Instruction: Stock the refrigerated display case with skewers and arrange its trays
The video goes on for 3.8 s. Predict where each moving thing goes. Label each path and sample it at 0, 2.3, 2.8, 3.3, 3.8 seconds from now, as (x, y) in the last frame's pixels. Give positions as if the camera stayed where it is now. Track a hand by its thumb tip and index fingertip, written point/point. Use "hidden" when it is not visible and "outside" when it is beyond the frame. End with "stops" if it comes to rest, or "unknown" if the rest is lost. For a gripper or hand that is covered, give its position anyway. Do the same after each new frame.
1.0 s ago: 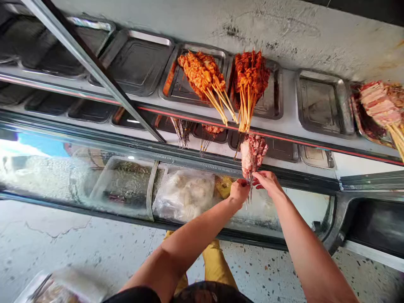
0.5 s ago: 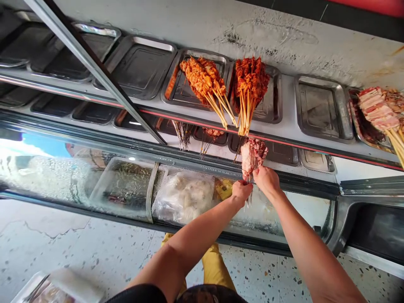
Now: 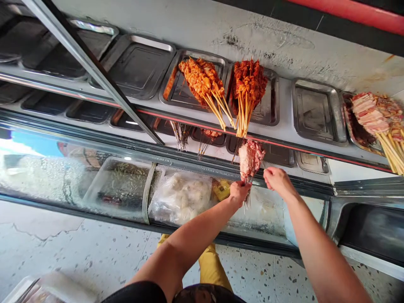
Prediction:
left hand: (251, 183)/(249, 189) (250, 179)/(252, 180) stops

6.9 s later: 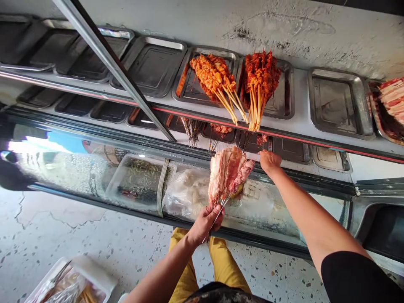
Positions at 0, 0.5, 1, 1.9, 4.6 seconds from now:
bundle of sliced pork belly skewers: (225, 173) (221, 169) (224, 168) (225, 159) (175, 187)
small bunch of dark red meat skewers: (263, 140) (263, 140) (263, 140) (256, 133) (256, 133)
bunch of pink meat chunk skewers: (244, 171) (240, 167) (242, 165) (242, 160) (267, 146)
left hand: (222, 205)/(222, 214) (219, 202)/(221, 211) (221, 201)/(222, 209) (229, 189)/(226, 202) (166, 224)/(169, 243)

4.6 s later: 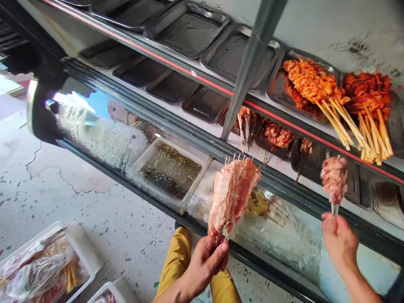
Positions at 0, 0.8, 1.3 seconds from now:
bundle of sliced pork belly skewers: (232, 195) (134, 181) (63, 171)
bunch of pink meat chunk skewers: (335, 178) (222, 110) (156, 71)

